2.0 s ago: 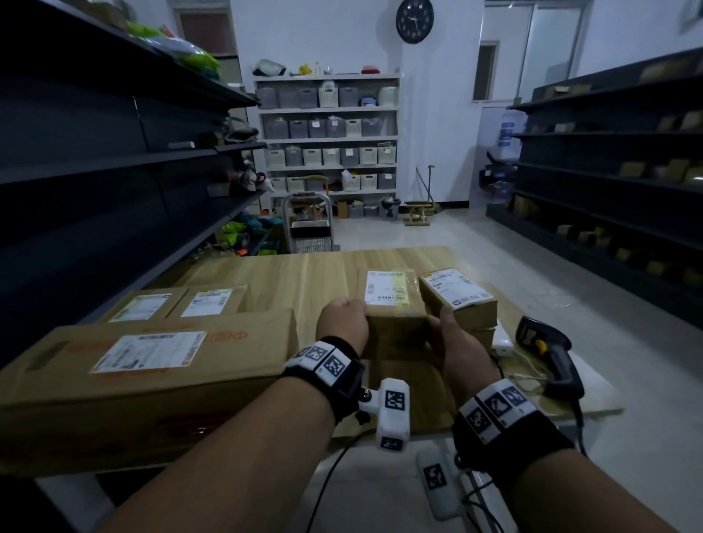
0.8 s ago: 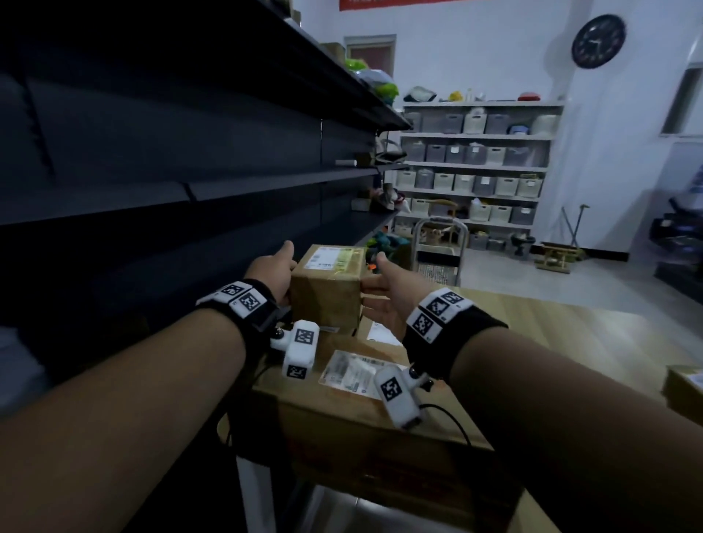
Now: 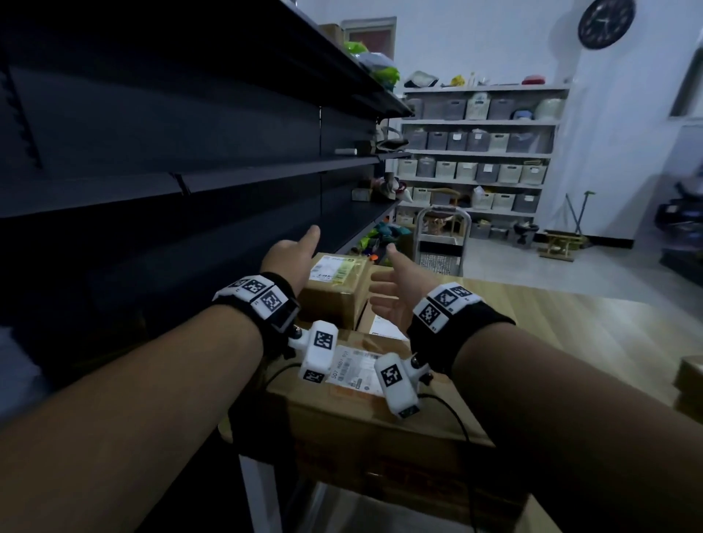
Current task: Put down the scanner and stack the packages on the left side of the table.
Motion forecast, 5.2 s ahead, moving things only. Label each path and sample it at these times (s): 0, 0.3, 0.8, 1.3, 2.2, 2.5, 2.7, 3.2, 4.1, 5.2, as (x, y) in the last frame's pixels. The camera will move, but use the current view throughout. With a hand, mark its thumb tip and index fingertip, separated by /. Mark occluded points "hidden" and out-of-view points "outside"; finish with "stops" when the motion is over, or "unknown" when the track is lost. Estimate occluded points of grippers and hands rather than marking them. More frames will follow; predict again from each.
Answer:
cardboard box with white and yellow label: (335, 288) (341, 291) (331, 286) (338, 285) (317, 280) stops
small flat cardboard box with white label: (692, 379) (692, 379) (692, 379) (692, 379) (692, 379) (692, 379) (692, 379) outside (437, 291) (398, 309)
left hand: (313, 225)/(310, 254) (351, 255)/(343, 271) (319, 283)/(313, 276) (333, 260)/(324, 257) (700, 358)/(664, 371) outside/(674, 378) outside/(689, 385) outside (440, 287)/(431, 290) (377, 287)/(391, 288)
right hand: (382, 248)/(367, 283) (436, 240)/(413, 273) (446, 254)/(418, 288) (451, 253)/(422, 288) outside outside outside outside (475, 281)/(469, 296) (423, 274)/(426, 316)

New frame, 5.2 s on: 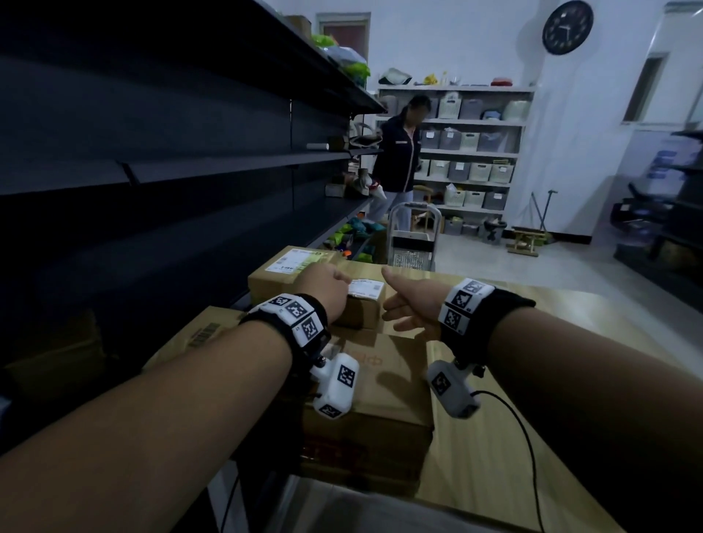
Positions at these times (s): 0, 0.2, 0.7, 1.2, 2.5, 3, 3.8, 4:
small flat cardboard box with white label: (361, 301) (364, 301) (375, 314) (363, 309) stops
small brown cardboard box with label: hidden hidden hidden hidden (622, 409) (537, 347) (368, 272) (363, 272)
left hand: (337, 279)/(352, 280) (347, 287)/(356, 291) (380, 285)/(391, 293) (513, 323)/(514, 327) (632, 393)/(622, 405) (547, 329)/(535, 337) (351, 250)/(348, 259) (339, 255)/(338, 263)
right hand: (381, 266)/(386, 307) (386, 262)/(382, 307) (427, 259)/(409, 302) (571, 300)/(551, 327) (702, 413)/(675, 412) (602, 350)/(581, 350) (389, 252)/(387, 269) (383, 247)/(381, 266)

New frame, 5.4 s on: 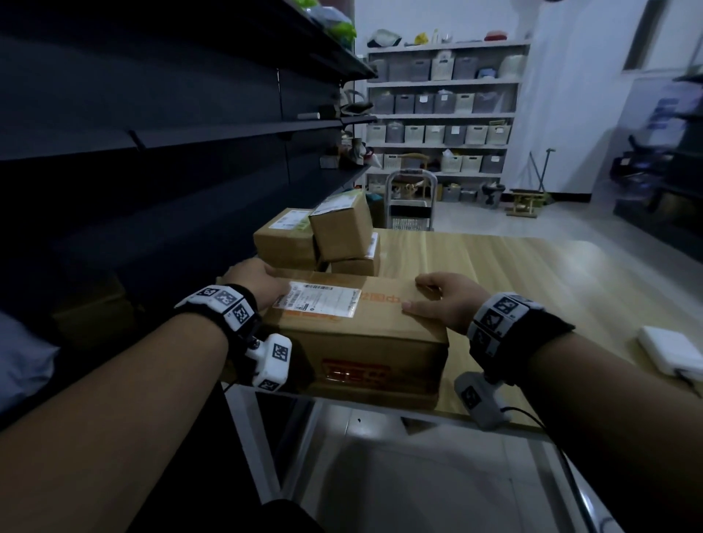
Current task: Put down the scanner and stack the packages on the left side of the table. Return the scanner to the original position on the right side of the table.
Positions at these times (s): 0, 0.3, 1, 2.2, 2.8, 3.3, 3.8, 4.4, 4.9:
black barcode scanner with yellow trigger: outside outside outside outside outside (647, 296) (574, 329) (559, 328) (562, 329)
left hand: (290, 284)/(283, 287) (296, 286)/(287, 289) (295, 285)/(287, 285) (651, 358)/(642, 359) outside (616, 330)/(637, 331) (557, 363)/(565, 352) (548, 361)/(553, 355) (537, 356)/(549, 352)
right hand: (401, 302)/(418, 279) (408, 300)/(424, 278) (405, 300)/(424, 277) outside outside (638, 324)/(648, 336) (571, 344)/(575, 349) (581, 358)/(585, 357) (582, 361)/(586, 362)

